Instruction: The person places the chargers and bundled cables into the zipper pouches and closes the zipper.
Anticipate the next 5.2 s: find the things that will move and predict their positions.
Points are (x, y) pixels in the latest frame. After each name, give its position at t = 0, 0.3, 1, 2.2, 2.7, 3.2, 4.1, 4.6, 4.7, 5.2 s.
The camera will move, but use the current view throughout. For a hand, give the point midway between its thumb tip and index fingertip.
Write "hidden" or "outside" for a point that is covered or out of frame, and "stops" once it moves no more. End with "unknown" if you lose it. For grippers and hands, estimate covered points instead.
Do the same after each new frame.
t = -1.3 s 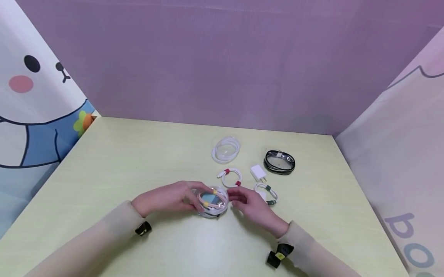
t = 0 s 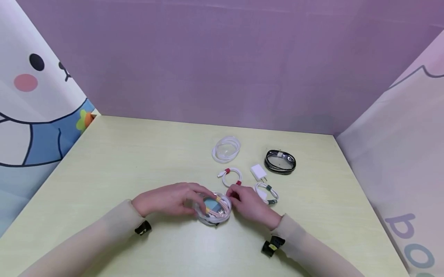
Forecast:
left hand: (199, 216) (205, 215) (207, 214) (208, 215) (208, 208) (209, 212) (209, 215) (209, 215) (209, 215) (218, 215)
right hand: (225, 199) (225, 199) (228, 201) (233, 220) (237, 205) (236, 200) (238, 210) (233, 219) stops

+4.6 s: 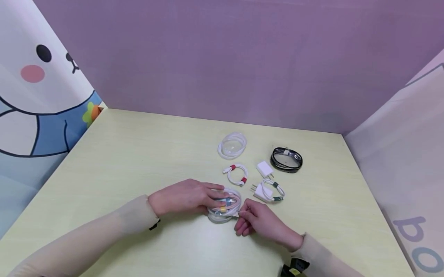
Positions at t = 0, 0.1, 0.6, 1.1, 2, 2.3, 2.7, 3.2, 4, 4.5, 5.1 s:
left hand: (214, 212) (214, 212) (223, 212) (231, 208) (230, 206) (229, 206) (227, 205) (222, 204) (221, 202) (221, 202) (222, 197)
right hand: (238, 216) (238, 216) (238, 216) (236, 217) (237, 217) (237, 216) (237, 210) (239, 196) (238, 209) (237, 210) (241, 199)

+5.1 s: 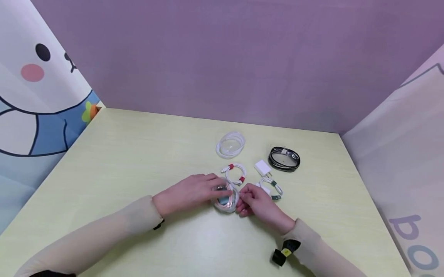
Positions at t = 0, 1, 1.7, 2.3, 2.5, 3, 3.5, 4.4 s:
clear round zipper pouch with white trim: (225, 198) (228, 198) (229, 196) (227, 194) (227, 193) (227, 193) (226, 192) (198, 176)
blue charger: (224, 199) (225, 196) (228, 194) (226, 192) (226, 192) (227, 192) (228, 192) (199, 176)
pink coiled cable with yellow ties: (225, 196) (228, 196) (229, 194) (227, 192) (227, 192) (227, 191) (226, 191) (197, 175)
left hand: (219, 196) (223, 195) (225, 197) (222, 199) (224, 200) (224, 199) (223, 199) (194, 182)
right hand: (238, 198) (236, 215) (238, 211) (241, 203) (244, 200) (241, 205) (240, 205) (247, 199)

